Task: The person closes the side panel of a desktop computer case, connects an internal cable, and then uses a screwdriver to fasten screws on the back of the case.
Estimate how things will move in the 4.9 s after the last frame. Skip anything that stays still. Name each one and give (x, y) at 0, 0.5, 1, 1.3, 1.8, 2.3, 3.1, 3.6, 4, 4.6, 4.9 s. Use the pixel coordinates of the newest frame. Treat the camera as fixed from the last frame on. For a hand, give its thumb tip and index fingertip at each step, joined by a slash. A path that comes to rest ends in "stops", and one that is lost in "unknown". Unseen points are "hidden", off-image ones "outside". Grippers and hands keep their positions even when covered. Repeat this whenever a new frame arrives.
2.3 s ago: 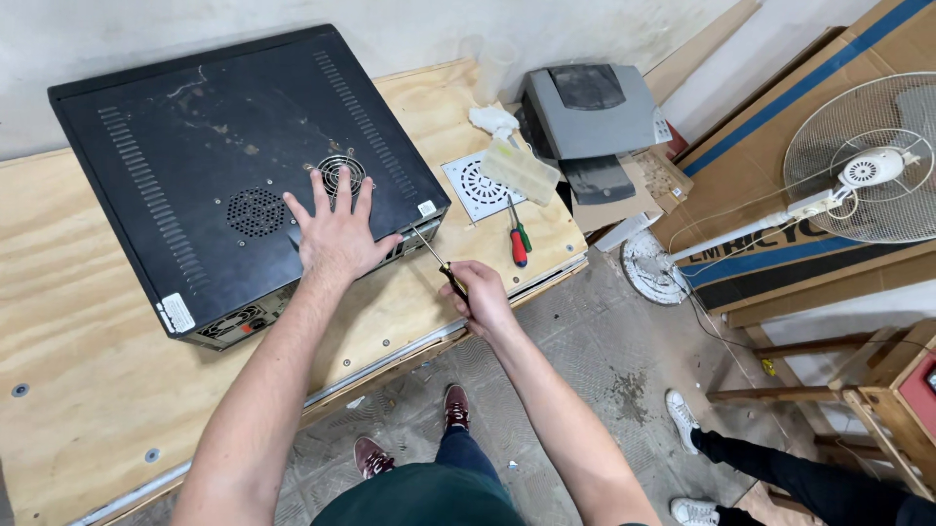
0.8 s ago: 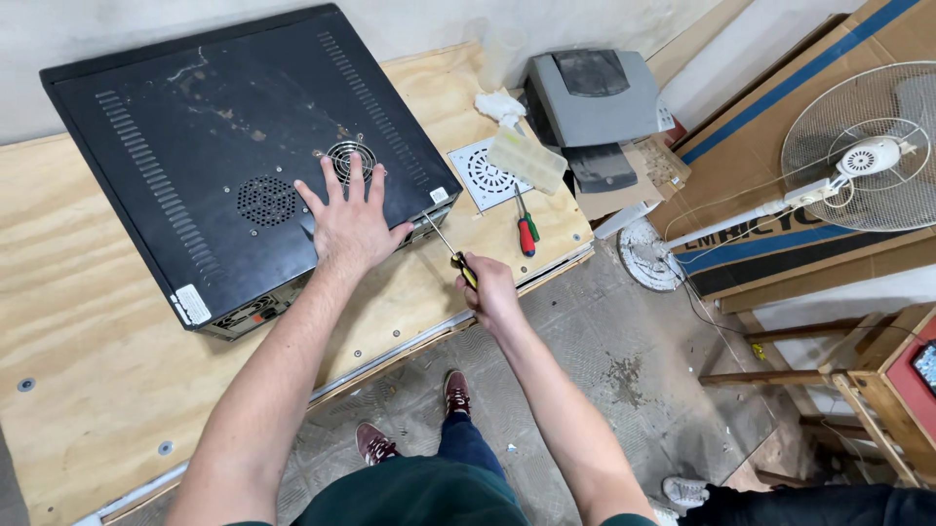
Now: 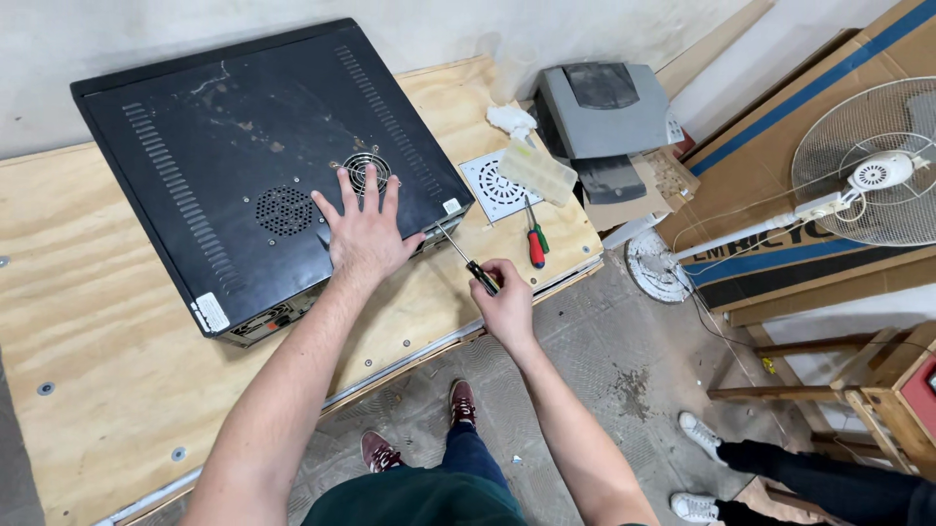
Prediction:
black and yellow screwdriver: (469, 263) (467, 265) (469, 261) (471, 263) (473, 260) (471, 263) (471, 263) (469, 261) (476, 258) (482, 272) (499, 284)
right hand: (472, 282)/(483, 266) (469, 287)/(484, 259) (468, 279)/(476, 268) (473, 274)/(478, 258) (476, 271)/(481, 257) (473, 274)/(478, 261) (481, 265)/(472, 269) (471, 269)/(471, 264) (481, 269)/(488, 261) (493, 268)/(488, 276) (509, 282)/(503, 287)

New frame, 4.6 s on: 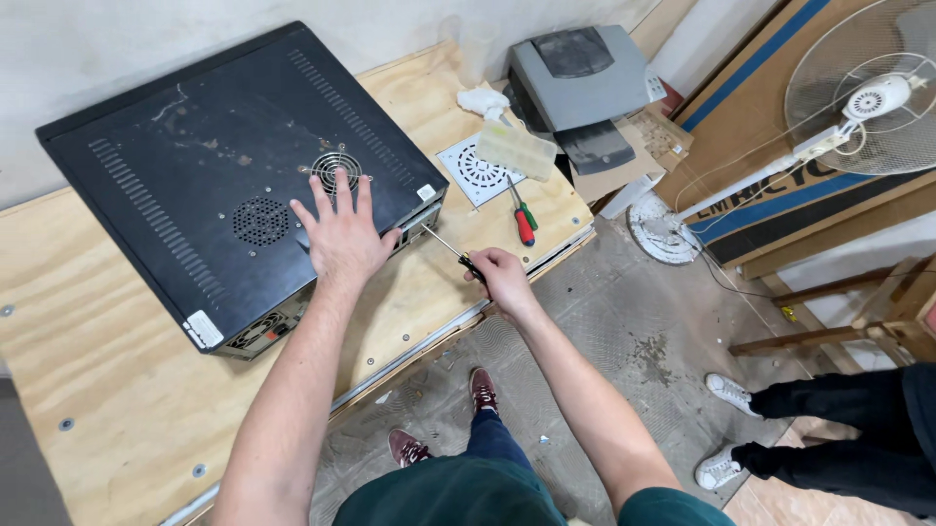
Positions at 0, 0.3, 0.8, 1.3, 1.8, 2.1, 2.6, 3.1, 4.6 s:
black and yellow screwdriver: (461, 259) (481, 269) (484, 239) (481, 244) (474, 247) (475, 246) (474, 246) (475, 246) (357, 337)
left hand: (396, 233)/(363, 181) (397, 233)/(366, 185) (449, 271)/(446, 260) (431, 248)/(428, 240) (437, 223)/(428, 236) (434, 247)/(427, 242) (433, 252)/(429, 244) (424, 241)/(418, 242) (292, 320)/(283, 319)
right hand: (471, 253)/(468, 261) (491, 265)/(486, 271) (494, 236)/(488, 240) (489, 239)/(485, 248) (483, 243)/(481, 251) (485, 242)/(483, 251) (484, 242)/(482, 251) (483, 242)/(483, 252) (371, 350)/(363, 333)

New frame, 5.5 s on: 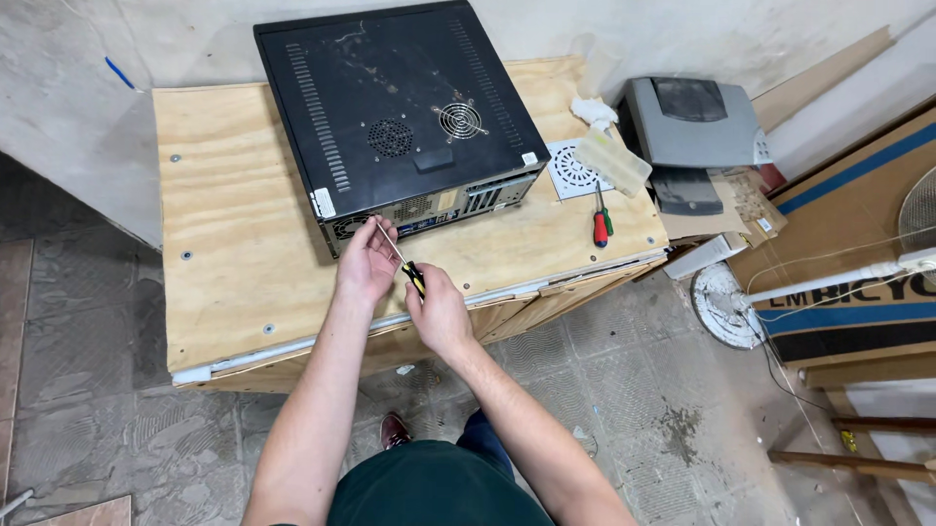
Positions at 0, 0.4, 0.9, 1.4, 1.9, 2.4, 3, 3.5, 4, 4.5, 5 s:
black and yellow screwdriver: (405, 266) (415, 269) (376, 196) (369, 196) (363, 193) (365, 189) (393, 247) (398, 256) (396, 252) stops
small metal screw: (376, 221) hidden hidden hidden hidden hidden (361, 208) (368, 218) (368, 214) (368, 212) hidden
left hand: (374, 220)/(378, 218) (357, 227)/(356, 225) (339, 219)/(339, 212) (341, 216)/(341, 212) (336, 215)/(337, 212) (365, 217)/(365, 212) (361, 211)/(364, 210) (366, 211)/(369, 208) (365, 210)/(370, 209) (365, 208)/(371, 210) (376, 217)/(379, 213)
right hand: (411, 285)/(415, 268) (417, 291)/(421, 271) (386, 216)/(386, 193) (375, 209)/(379, 185) (372, 208)/(374, 183) (373, 205)/(375, 180) (395, 264)/(400, 241) (400, 271)/(405, 249) (398, 267)/(403, 245) (393, 265)/(400, 244) (394, 253)/(386, 258)

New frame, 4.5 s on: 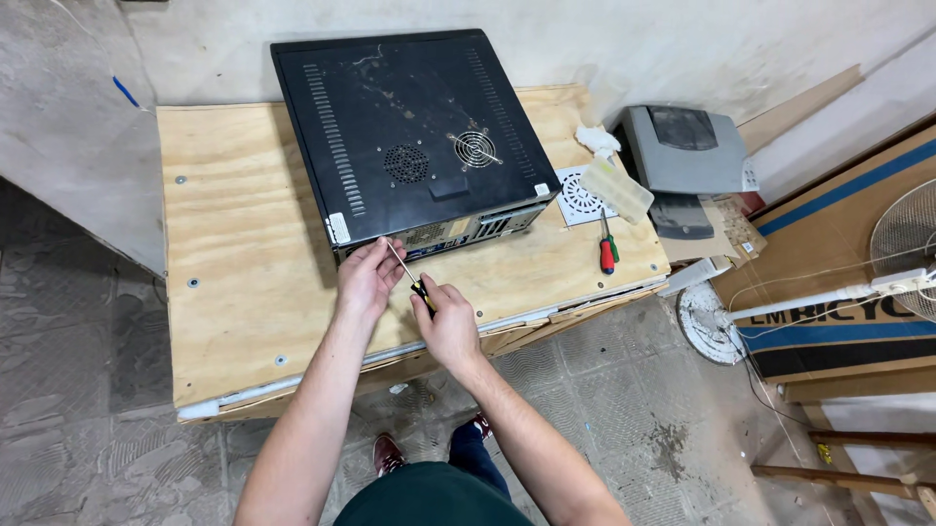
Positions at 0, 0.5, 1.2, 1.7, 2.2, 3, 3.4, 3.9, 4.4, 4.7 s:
black and yellow screwdriver: (414, 283) (413, 282) (448, 287) (451, 289) (441, 286) stops
left hand: (385, 238)/(390, 240) (397, 248)/(398, 243) (384, 267)/(383, 264) (406, 285)/(404, 268) stops
right hand: (415, 298)/(421, 276) (418, 287)/(408, 291) (457, 301)/(462, 291) (457, 300)/(460, 290) (447, 297)/(449, 286) stops

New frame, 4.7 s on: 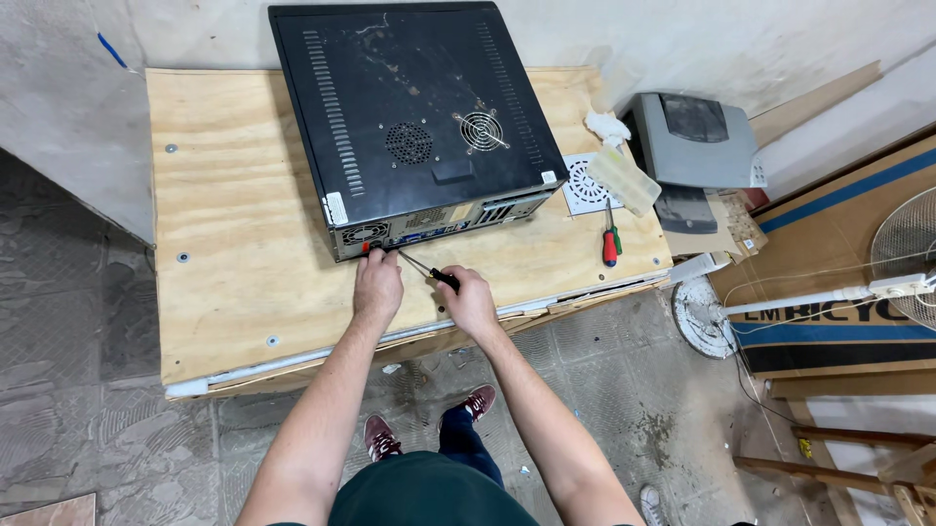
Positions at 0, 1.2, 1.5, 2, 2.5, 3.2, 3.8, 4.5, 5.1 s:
left hand: (400, 268)/(396, 252) (395, 269)/(394, 257) (397, 269)/(393, 256) (395, 270)/(391, 255) (387, 271)/(392, 257) (385, 268)/(389, 255) (382, 269)/(382, 259) (378, 271)/(379, 262) (389, 262)/(395, 257)

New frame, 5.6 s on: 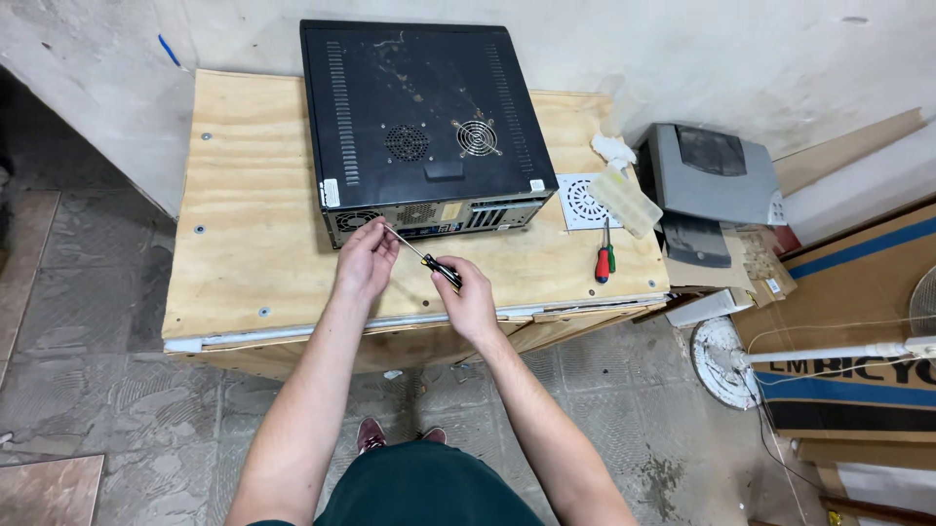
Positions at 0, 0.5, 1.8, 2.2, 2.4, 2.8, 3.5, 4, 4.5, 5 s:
black and yellow screwdriver: (426, 259) (428, 267) (387, 248) (386, 248) (388, 251) (387, 250) (384, 250) (385, 251) (385, 253) (385, 259)
left hand: (382, 225)/(383, 219) (379, 226)/(383, 223) (373, 204)/(385, 205) (373, 204)/(386, 205) (375, 209)/(386, 206) (380, 218)/(390, 214) (385, 215)/(393, 212) (388, 216)/(389, 221) (385, 239)/(401, 231) (397, 250)/(394, 245)
right hand: (435, 273)/(437, 259) (437, 282)/(437, 265) (388, 272)/(396, 256) (387, 271)/(394, 257) (389, 265)/(397, 258) (402, 258)/(394, 261) (390, 261)/(386, 262) (379, 270)/(386, 266) (409, 258)/(387, 271) (372, 289)/(394, 265)

